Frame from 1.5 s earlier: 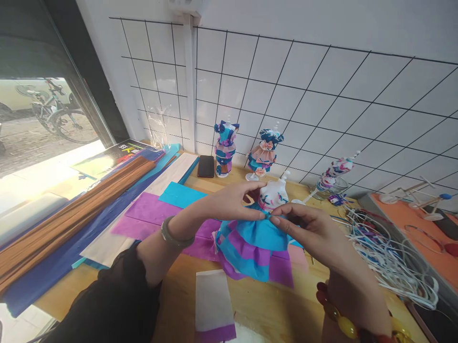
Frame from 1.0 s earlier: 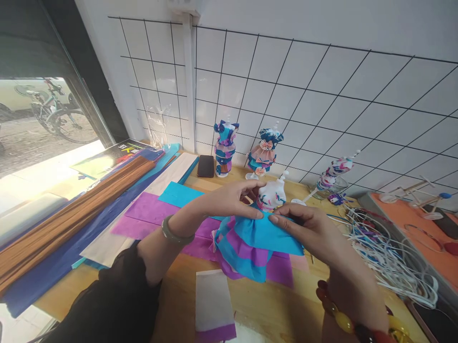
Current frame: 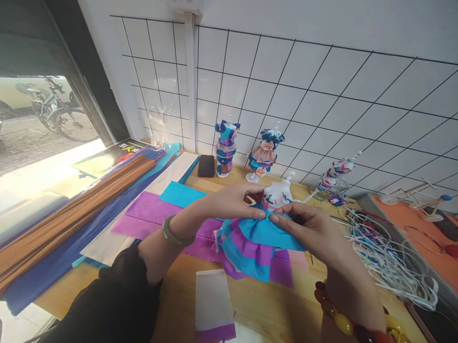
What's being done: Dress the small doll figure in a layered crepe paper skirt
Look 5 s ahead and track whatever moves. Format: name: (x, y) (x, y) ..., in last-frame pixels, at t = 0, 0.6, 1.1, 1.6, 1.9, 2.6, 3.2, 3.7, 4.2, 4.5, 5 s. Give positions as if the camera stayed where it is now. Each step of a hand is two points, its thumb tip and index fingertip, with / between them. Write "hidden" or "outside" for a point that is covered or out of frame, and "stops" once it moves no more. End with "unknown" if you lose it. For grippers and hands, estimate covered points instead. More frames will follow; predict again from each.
doll figure in blue and purple crepe skirt: (260, 233) (260, 234) (259, 234) (259, 234) (260, 234) (263, 219) (260, 217) stops
left hand: (269, 217)/(274, 209) (268, 215)/(274, 210) (274, 218)/(275, 209) (274, 216)/(277, 186) (274, 215)/(278, 181) (265, 206)/(282, 178) (264, 205)/(278, 175) (262, 206)/(276, 174) (263, 207)/(282, 178) (265, 207)/(285, 177) (268, 206)/(279, 178)
right hand: (271, 217)/(270, 221) (269, 216)/(271, 221) (268, 216)/(272, 224) (270, 217)/(279, 228) (272, 217)/(274, 224) (269, 208)/(269, 211) (269, 207)/(268, 210) (270, 213)/(264, 213) (269, 207)/(268, 211) stops

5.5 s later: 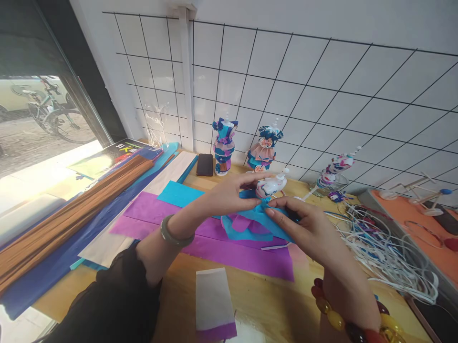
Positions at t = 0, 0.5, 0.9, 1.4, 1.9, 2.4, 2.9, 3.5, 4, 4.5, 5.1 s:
doll figure in blue and purple crepe skirt: (257, 212) (257, 212) (259, 214) (259, 214) (250, 211) (246, 212) (244, 209) (245, 206) (250, 203) (259, 220) (265, 225)
left hand: (261, 203)/(277, 174) (260, 204)/(278, 176) (263, 206)/(279, 177) (269, 207)/(279, 176) (257, 186)/(258, 173) (254, 187)/(255, 179) (253, 184)/(254, 176) (252, 180)/(252, 171) (257, 186)/(260, 163) (269, 206)/(279, 175) (277, 220)/(290, 181)
right hand: (268, 211)/(265, 212) (269, 211)/(266, 215) (269, 206)/(267, 209) (267, 204)/(270, 206) (268, 206)/(265, 194) (259, 206)/(255, 205) (253, 211)/(243, 208) (265, 205)/(256, 200) (278, 204)/(270, 196) (271, 208)/(268, 194) (273, 211)/(268, 200)

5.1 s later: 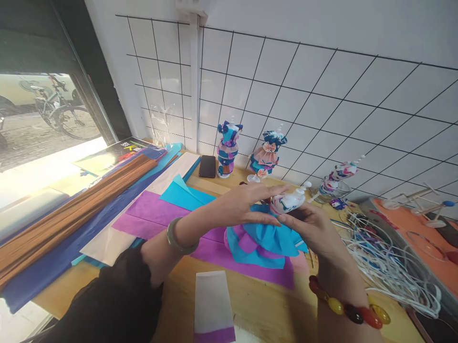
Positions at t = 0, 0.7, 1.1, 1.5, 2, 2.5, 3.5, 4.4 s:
doll figure in blue and purple crepe skirt: (268, 230) (271, 228) (270, 225) (267, 222) (254, 212) (250, 211) (238, 199) (235, 190)
left hand: (281, 225)/(295, 186) (278, 215)/(270, 216) (280, 208)/(280, 208) (276, 207)/(273, 203) (265, 193)/(263, 194) (262, 193)/(260, 192) (248, 181)/(244, 180) (245, 172)/(243, 169)
right hand: (277, 216)/(271, 204) (280, 210)/(275, 198) (277, 206)/(274, 195) (278, 206)/(271, 198) (274, 213)/(271, 217) (284, 207)/(283, 209) (336, 287)/(329, 285) (275, 210)/(275, 208)

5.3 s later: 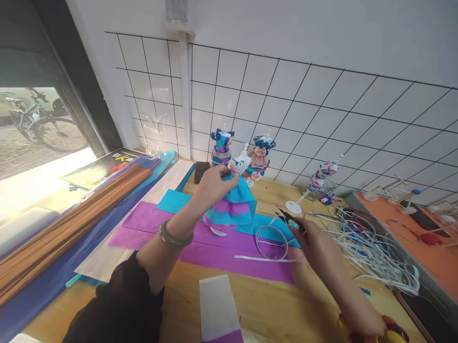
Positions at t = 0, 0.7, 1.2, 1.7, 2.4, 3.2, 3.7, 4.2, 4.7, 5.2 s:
doll figure in blue and purple crepe skirt: (229, 194) (228, 193) (229, 185) (227, 188) (227, 188) (227, 188) (227, 188) (227, 188) (228, 189) (223, 199)
yellow and black thread snips: (291, 221) (300, 193) (301, 207) (302, 226) (308, 235) (315, 256) (313, 262) (297, 262) (264, 237) (253, 224)
coil of silver wire: (271, 242) (279, 207) (276, 215) (272, 226) (284, 241) (286, 245) (281, 271) (279, 278) stops
left hand: (238, 177)/(236, 176) (237, 175)/(235, 174) (233, 169)/(232, 167) (246, 174)/(229, 148) (281, 241)/(277, 248) (288, 249)/(279, 242) (280, 253)/(275, 231) (230, 164)/(222, 159) (232, 174)/(233, 163) (228, 174)/(228, 172)
right hand: (291, 227)/(291, 221) (312, 189)/(308, 193) unknown

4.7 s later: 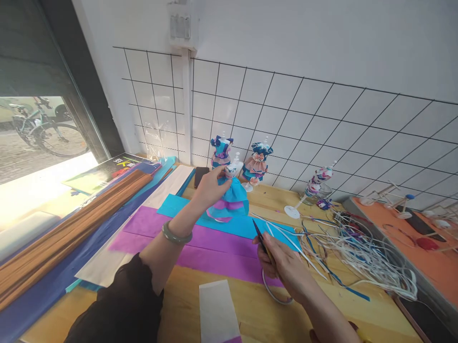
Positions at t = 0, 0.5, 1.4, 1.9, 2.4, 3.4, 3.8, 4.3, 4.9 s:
doll figure in blue and purple crepe skirt: (228, 193) (223, 203) (230, 203) (233, 202) (235, 201) (241, 206) stops
yellow and black thread snips: (263, 240) (252, 227) (260, 227) (260, 226) (261, 225) (265, 225) stops
left hand: (231, 179)/(233, 169) (228, 179)/(228, 177) (239, 184)/(240, 176) (241, 186)/(242, 170) (243, 186)/(245, 171) (250, 190)/(253, 178) (252, 190)/(255, 178) stops
right hand: (263, 232)/(256, 245) (251, 210)/(245, 229) (260, 207)/(249, 225) (259, 207)/(251, 223) (261, 208)/(250, 224) (264, 206)/(254, 228) stops

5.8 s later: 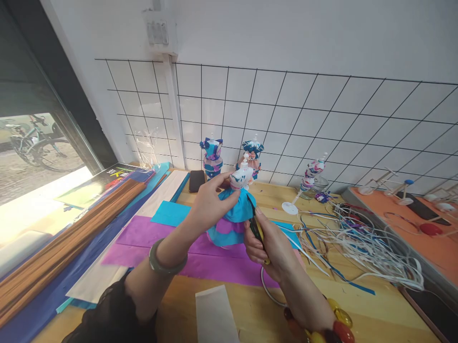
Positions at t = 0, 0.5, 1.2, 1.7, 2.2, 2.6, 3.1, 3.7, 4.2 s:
doll figure in blue and purple crepe skirt: (231, 206) (233, 207) (234, 207) (233, 207) (224, 211) (220, 227) (216, 231) (213, 242) (216, 236)
yellow and black thread snips: (256, 226) (257, 225) (257, 226) (257, 225) (284, 212) (268, 219) (261, 220) (274, 210) (253, 223)
left hand: (239, 191)/(241, 179) (241, 192)/(243, 179) (242, 194)/(244, 177) (240, 193)/(244, 177) (230, 193)/(235, 183) (232, 201)/(237, 191) (231, 202)/(235, 196) (232, 209)/(236, 203) (231, 204)/(234, 198)
right hand: (257, 204)/(246, 229) (257, 204)/(251, 232) (255, 205)/(261, 242) (254, 205)/(250, 235) (273, 221)/(277, 233) (252, 230)/(265, 232) (246, 233)/(258, 232) (265, 216)/(267, 217) (255, 213)/(249, 231)

